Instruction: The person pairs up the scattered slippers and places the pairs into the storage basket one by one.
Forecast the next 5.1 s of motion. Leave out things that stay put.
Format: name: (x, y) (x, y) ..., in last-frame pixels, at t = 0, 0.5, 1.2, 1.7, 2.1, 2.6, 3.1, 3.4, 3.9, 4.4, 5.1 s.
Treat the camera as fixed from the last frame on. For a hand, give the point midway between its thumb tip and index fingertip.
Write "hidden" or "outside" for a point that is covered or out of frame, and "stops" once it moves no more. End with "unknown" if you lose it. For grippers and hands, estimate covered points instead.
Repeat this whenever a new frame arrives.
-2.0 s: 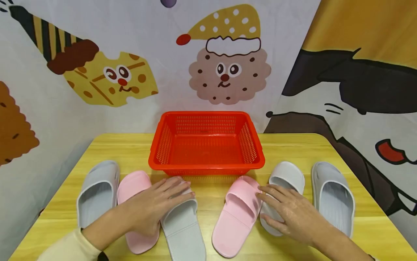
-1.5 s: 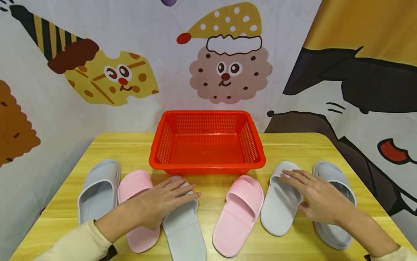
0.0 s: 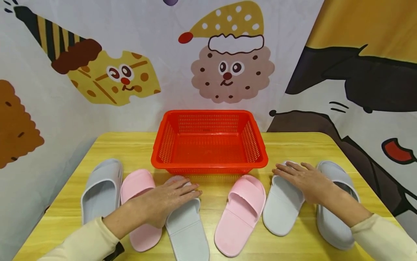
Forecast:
white slipper: (186, 225) (186, 225) (186, 226) (188, 224) (190, 223) (194, 223) (204, 219) (206, 218) (205, 216) (203, 213) (203, 212)
white slipper: (284, 199) (284, 199) (287, 200) (286, 200) (283, 200) (278, 202) (271, 204) (265, 205) (258, 206) (249, 209) (242, 210)
left hand: (182, 207) (182, 209) (182, 208) (184, 209) (184, 210) (185, 212) (190, 207) (191, 208) (193, 208) (194, 209) (199, 208)
right hand: (292, 183) (292, 184) (293, 192) (292, 192) (289, 195) (287, 199) (284, 203) (280, 204) (275, 203) (267, 207) (258, 207)

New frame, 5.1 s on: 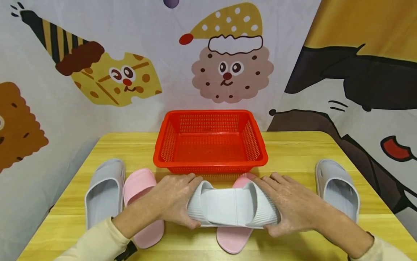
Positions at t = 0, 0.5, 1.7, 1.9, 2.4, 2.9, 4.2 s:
white slipper: (242, 207) (239, 206) (234, 207) stops
left hand: (200, 205) (202, 204) (207, 207) (207, 207) (207, 207) (208, 207) (214, 209)
right hand: (258, 203) (255, 204) (247, 203) (245, 204) (242, 204) (240, 204) (237, 205)

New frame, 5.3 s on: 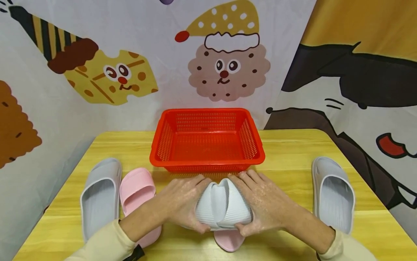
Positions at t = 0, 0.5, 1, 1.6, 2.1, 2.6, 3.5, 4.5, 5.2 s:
white slipper: (209, 210) (208, 209) (207, 210) (207, 210) (207, 209) (205, 209) (197, 205) (187, 186) (184, 166)
white slipper: (229, 206) (229, 205) (228, 206) (228, 208) (228, 207) (227, 206) (219, 203) (208, 182) (206, 162)
left hand: (211, 207) (208, 206) (207, 208) (205, 209) (205, 207) (205, 207) (197, 202) (185, 185) (184, 164)
right hand: (232, 202) (232, 200) (237, 183) (249, 158) (255, 152) stops

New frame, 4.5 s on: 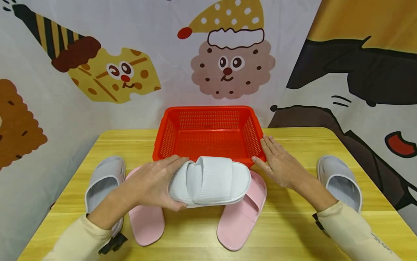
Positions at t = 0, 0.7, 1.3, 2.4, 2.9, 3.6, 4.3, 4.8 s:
white slipper: (190, 186) (187, 165) (188, 156) (194, 141) (196, 137) (199, 137) (199, 137) (203, 138)
white slipper: (211, 181) (209, 161) (209, 153) (215, 136) stops
left hand: (188, 184) (187, 163) (189, 156) (196, 140) (197, 136) (201, 136) stops

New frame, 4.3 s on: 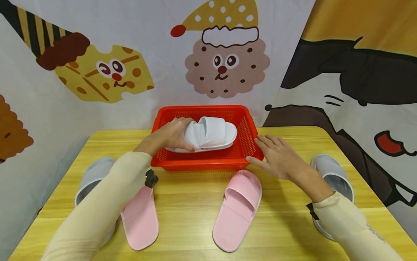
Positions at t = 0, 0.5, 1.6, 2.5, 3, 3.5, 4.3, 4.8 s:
left hand: (196, 136) (198, 136) (198, 134) (200, 134) (199, 133) (199, 134) (198, 143) (192, 150)

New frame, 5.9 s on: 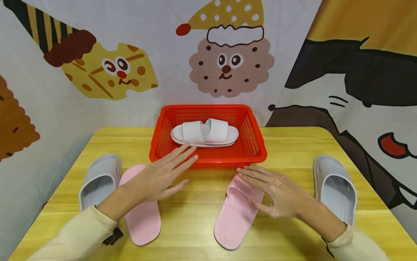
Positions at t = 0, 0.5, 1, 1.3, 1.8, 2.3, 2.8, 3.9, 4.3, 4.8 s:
pink slipper: (141, 205) (141, 205) (141, 205) (141, 205) (141, 205) (141, 205) (141, 203) (156, 207) (158, 206) (170, 204)
left hand: (193, 170) (196, 191) (179, 194) (165, 190) (145, 194) (141, 190) (138, 187) (150, 194) (152, 194) (158, 197)
right hand: (247, 190) (248, 195) (248, 194) (247, 194) (247, 194) (247, 193) (245, 193) (249, 195) (250, 197) (250, 198)

